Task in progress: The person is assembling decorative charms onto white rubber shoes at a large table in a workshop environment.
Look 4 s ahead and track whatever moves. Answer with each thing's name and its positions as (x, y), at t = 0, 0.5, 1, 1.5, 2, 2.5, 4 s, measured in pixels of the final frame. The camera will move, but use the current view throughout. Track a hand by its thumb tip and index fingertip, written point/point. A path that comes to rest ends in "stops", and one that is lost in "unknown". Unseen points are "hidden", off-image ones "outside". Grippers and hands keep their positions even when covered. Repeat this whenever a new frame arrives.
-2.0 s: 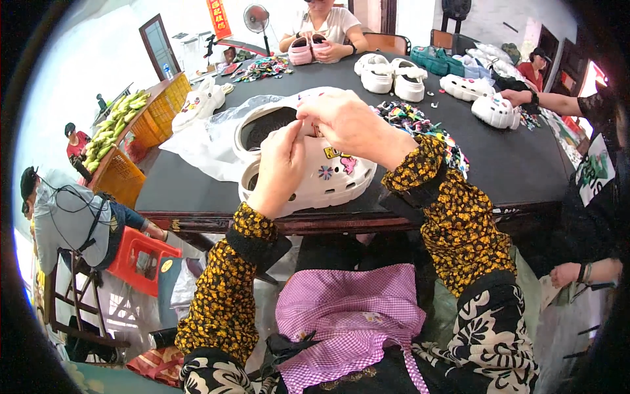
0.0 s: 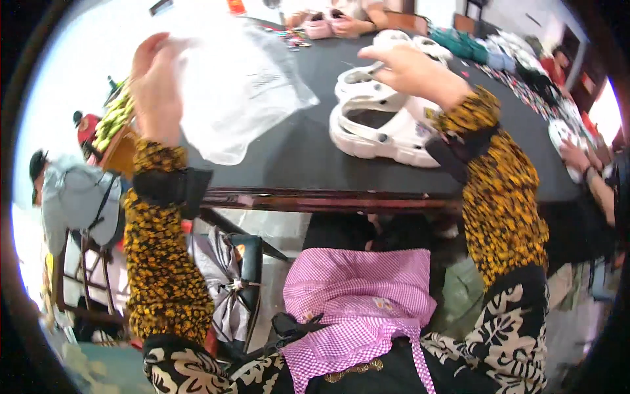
pair of white clogs with charms: (386, 118) (401, 134) (401, 134) (401, 134) (401, 134) (401, 134) (396, 107)
clear plastic bag with printed label: (236, 94) outside (373, 25) (403, 34) (401, 97) (422, 107) (388, 95)
left hand: (176, 45)/(174, 34) outside (373, 120)/(344, 70) (357, 95)/(352, 71) (369, 97)/(369, 66) (384, 130)/(376, 77) (353, 86)/(369, 85)
right hand: (382, 74)/(367, 57) (378, 77)/(367, 64) (449, 33)/(422, 20) (448, 90)/(428, 58) (443, 113)/(447, 45) (445, 126)/(436, 87) (431, 114)/(433, 95)

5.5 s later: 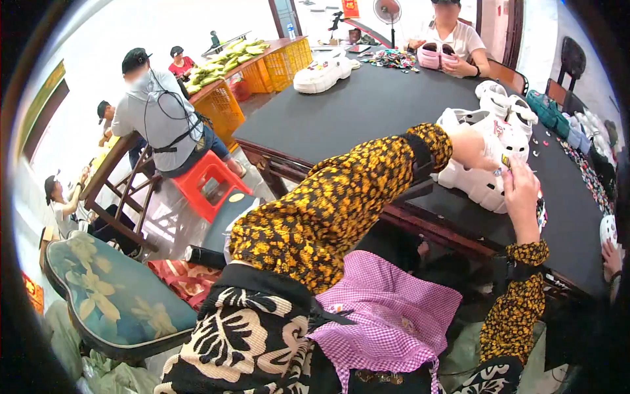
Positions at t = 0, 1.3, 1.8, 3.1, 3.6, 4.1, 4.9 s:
pair of white clogs with charms: (482, 167) (475, 163) (477, 160) (479, 163) (467, 163) (458, 164) (579, 185)
clear plastic bag with printed label: (489, 148) (481, 131) (468, 124) (464, 140) (464, 140) (458, 139) (580, 167)
left hand: (494, 170)/(473, 158) (480, 140)/(473, 132) (482, 139)/(481, 124) (461, 117)/(461, 113) (409, 140)/(404, 134) (390, 162)/(391, 146) (399, 161)/(401, 146)
right hand: (508, 173)/(512, 158) (501, 176)/(507, 160) (500, 180)/(509, 162) (507, 137)/(506, 126) (485, 147)/(484, 127) (471, 129)/(471, 126) (600, 159)/(601, 151)

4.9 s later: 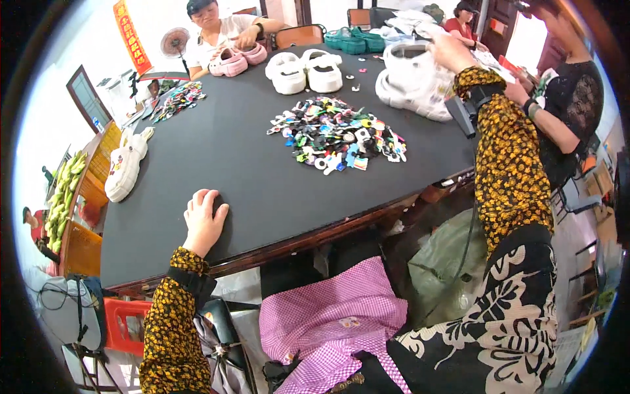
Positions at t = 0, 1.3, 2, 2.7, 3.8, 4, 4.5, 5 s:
green woven sack: (445, 266) (461, 283) (456, 289) (463, 293) (467, 290) (465, 291) (468, 293) (453, 298)
left hand: (225, 206)/(217, 192) (192, 207)/(190, 199) (190, 206)/(188, 198) (194, 206)/(191, 197) stops
right hand: (430, 46)/(428, 39) (461, 265)/(461, 258) (498, 266)/(504, 264) (506, 279)/(514, 278) (450, 357)/(453, 355) (459, 301)/(460, 299) (427, 371)/(425, 368) (460, 286)/(460, 272)

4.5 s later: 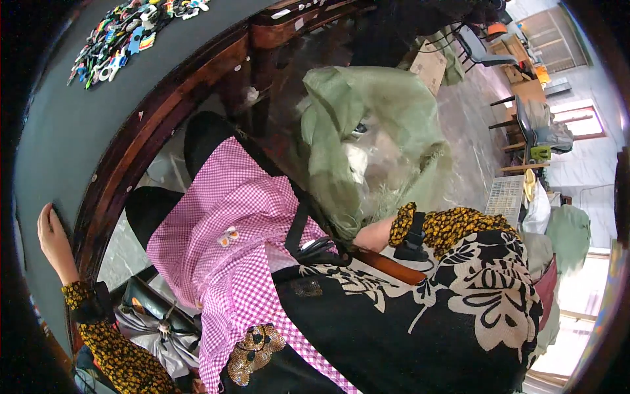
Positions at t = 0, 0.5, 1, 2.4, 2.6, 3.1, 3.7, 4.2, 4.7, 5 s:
green woven sack: (374, 148) (229, 138) stops
white clog with pineapple and volleyball charms: hidden hidden (357, 163) outside outside hidden (44, 136) (41, 134) (45, 137) (41, 145)
white clog with pink charms: hidden hidden hidden (411, 97) (345, 60) (82, 154) (74, 160) (68, 164) (75, 164) (71, 162)
clear plastic shoe bag: (369, 158) (369, 158) (364, 156) (470, 21) outside hidden hidden hidden hidden hidden
left hand: (49, 211)/(46, 203) (50, 212)/(47, 204) (50, 212)/(48, 205) (141, 165)/(127, 128) (92, 184)/(125, 91) unknown
right hand: (364, 251)/(360, 247) (359, 141)/(355, 125) (369, 130)/(368, 129) unknown

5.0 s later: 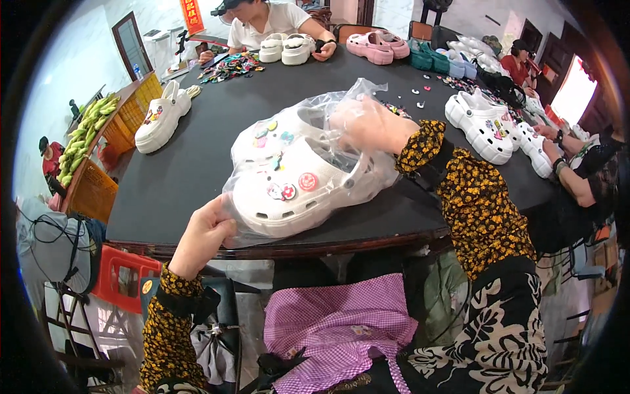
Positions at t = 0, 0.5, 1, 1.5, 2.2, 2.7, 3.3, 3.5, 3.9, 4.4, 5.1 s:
white clog with pineapple and volleyball charms: (281, 133) (319, 90) (341, 107) (333, 130) (371, 80) (337, 112) (260, 161) (260, 161) (260, 160) (276, 163) (230, 88)
white clog with pink charms: (307, 187) (333, 162) (367, 182) (376, 204) (369, 141) (303, 164) (333, 173) (333, 173) (329, 172) (325, 172) (277, 118)
clear plastic shoe bag: (310, 163) (301, 140) (266, 160) (264, 202) (248, 179) (212, 178) stops
left hand: (234, 224)/(243, 200) (190, 208)/(194, 189) (179, 191)/(185, 170) (250, 164)/(250, 160) (190, 160)/(185, 147) (262, 195)/(271, 190) (227, 151)/(228, 145) (267, 143)/(247, 150) (277, 145)/(254, 150) (308, 149)/(282, 165) (236, 96)/(235, 109)
right hand: (344, 142)/(338, 130) (390, 102)/(389, 94) (421, 114)/(419, 100) (424, 133)/(417, 118) (437, 110)/(442, 103) (369, 133)/(376, 129) (354, 142)/(341, 138) (366, 155)/(355, 144) (363, 183)/(358, 168) (354, 199)/(349, 186) (378, 184)/(371, 168)

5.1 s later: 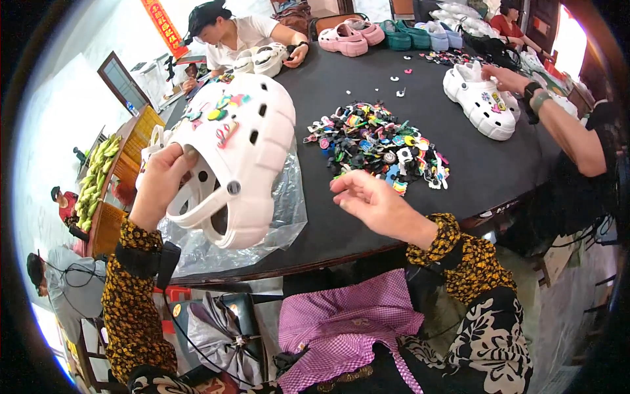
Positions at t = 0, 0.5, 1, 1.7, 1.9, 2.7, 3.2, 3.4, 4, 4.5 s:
white clog with pineapple and volleyball charms: (182, 148) (254, 224) (251, 228) (250, 223) (257, 221) (257, 221) (256, 222) (256, 222) (256, 222) (249, 231)
white clog with pink charms: (236, 158) (259, 168) (257, 174) stops
small black charm: hidden hidden hidden hidden hidden hidden hidden hidden (317, 146) (307, 156)
left hand: (190, 153)/(193, 163) (214, 194)/(224, 181) (222, 204)/(217, 202) (216, 207)/(226, 205) (228, 205)/(237, 205) (229, 200)/(238, 200) (228, 201)/(237, 200) (229, 200)/(238, 199) (230, 202)/(238, 202) (225, 224)/(238, 216)
right hand: (343, 204)/(333, 188) (333, 115)/(321, 103) (316, 107)/(305, 106) (335, 124)/(332, 125) (339, 144)/(337, 139) (348, 152)/(347, 152) (349, 156)/(341, 152) (347, 155)/(343, 152) (325, 146)/(325, 143) (315, 158)/(312, 151)

